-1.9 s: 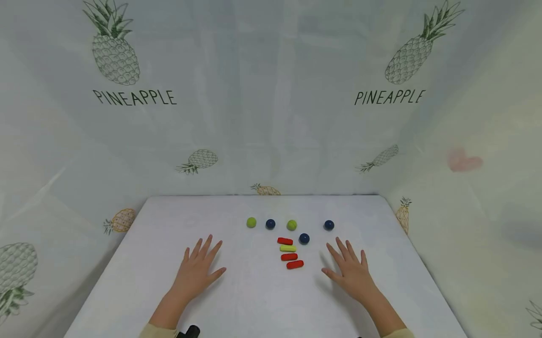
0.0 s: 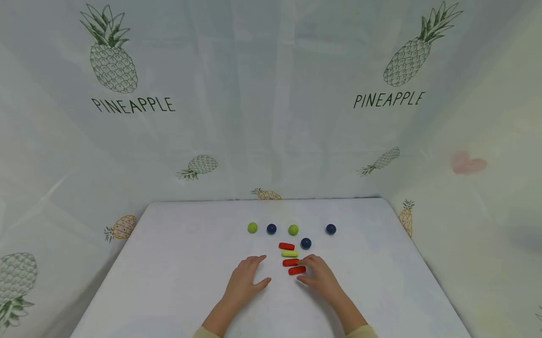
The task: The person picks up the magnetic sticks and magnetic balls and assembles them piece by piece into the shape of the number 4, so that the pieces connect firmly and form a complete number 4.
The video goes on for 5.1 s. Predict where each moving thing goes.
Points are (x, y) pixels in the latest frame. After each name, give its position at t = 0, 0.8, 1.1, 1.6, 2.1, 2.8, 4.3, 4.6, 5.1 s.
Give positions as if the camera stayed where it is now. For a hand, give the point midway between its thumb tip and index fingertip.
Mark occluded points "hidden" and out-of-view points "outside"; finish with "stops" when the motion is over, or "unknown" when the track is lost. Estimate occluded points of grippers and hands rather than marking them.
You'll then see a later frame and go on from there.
red magnetic stick: (297, 270) (296, 270) (296, 271) (291, 271) (279, 270) (264, 264) (253, 247) stops
left hand: (269, 273) (279, 279) (279, 280) (274, 275) (263, 272) (246, 262) (234, 241) (237, 240) (242, 235)
right hand: (298, 276) (297, 276) (296, 277) (290, 277) (278, 275) (262, 267) (253, 246) stops

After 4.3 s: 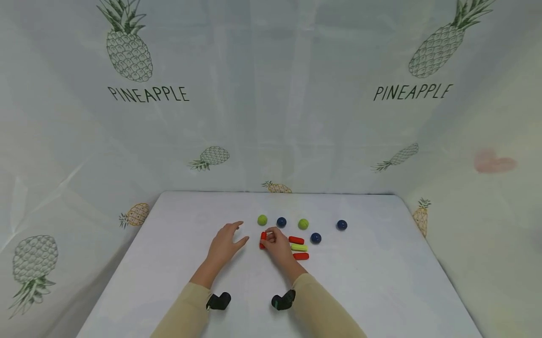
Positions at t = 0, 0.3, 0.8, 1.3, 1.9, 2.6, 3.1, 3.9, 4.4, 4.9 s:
left hand: (244, 233) (247, 233) (252, 228) (258, 225) (262, 219) (265, 221) (263, 221) (262, 225) (263, 228) (263, 229)

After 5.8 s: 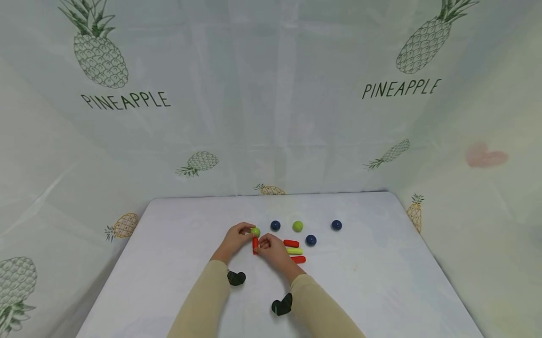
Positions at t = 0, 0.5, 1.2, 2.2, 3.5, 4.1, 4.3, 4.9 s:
green magnetic ball: (297, 226) (297, 226) (297, 226) (297, 226) (297, 226) (294, 224) (293, 225) (282, 231)
right hand: (257, 250) (261, 242) (274, 228) (295, 225) (299, 229) (296, 226) (294, 227) (283, 233)

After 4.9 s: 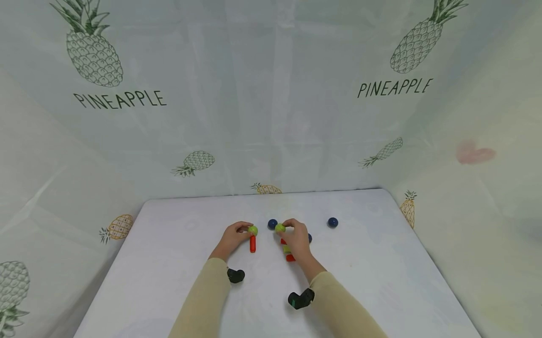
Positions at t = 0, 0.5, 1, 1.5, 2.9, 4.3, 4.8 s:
green magnetic ball: (279, 229) (273, 234) (264, 242) (260, 246) (254, 255) stops
left hand: (253, 232) (253, 232) (253, 232) (253, 231) (253, 231) (247, 235) (247, 242)
right hand: (280, 231) (273, 238) (264, 245) (258, 249) (253, 259) stops

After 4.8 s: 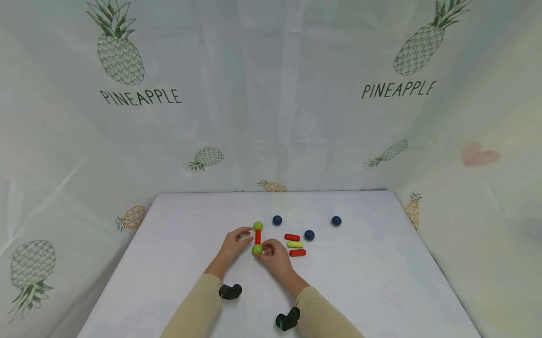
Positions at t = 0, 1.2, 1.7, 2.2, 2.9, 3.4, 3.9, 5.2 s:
yellow-green magnetic stick: (295, 244) (295, 244) (295, 244) (295, 244) (295, 244) (295, 243) (295, 242) (276, 246)
left hand: (253, 236) (256, 249) stops
right hand: (259, 255) (288, 243) (294, 246) (297, 247) (298, 247) (298, 247) (299, 246) (279, 249)

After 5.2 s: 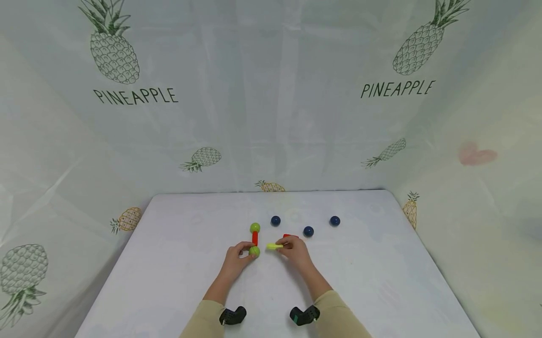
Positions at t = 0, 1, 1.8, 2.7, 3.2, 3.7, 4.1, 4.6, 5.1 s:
red magnetic stick: (255, 238) hidden (251, 240) (242, 244) stops
green magnetic ball: (255, 227) hidden (251, 229) (243, 232) stops
green magnetic ball: (254, 251) hidden (250, 252) (240, 256) stops
yellow-green magnetic stick: (275, 247) (268, 251) (263, 252) (254, 257) stops
right hand: (278, 250) (270, 255) (266, 256) (258, 260) (259, 263) (260, 263) (259, 262) (259, 262) (262, 253)

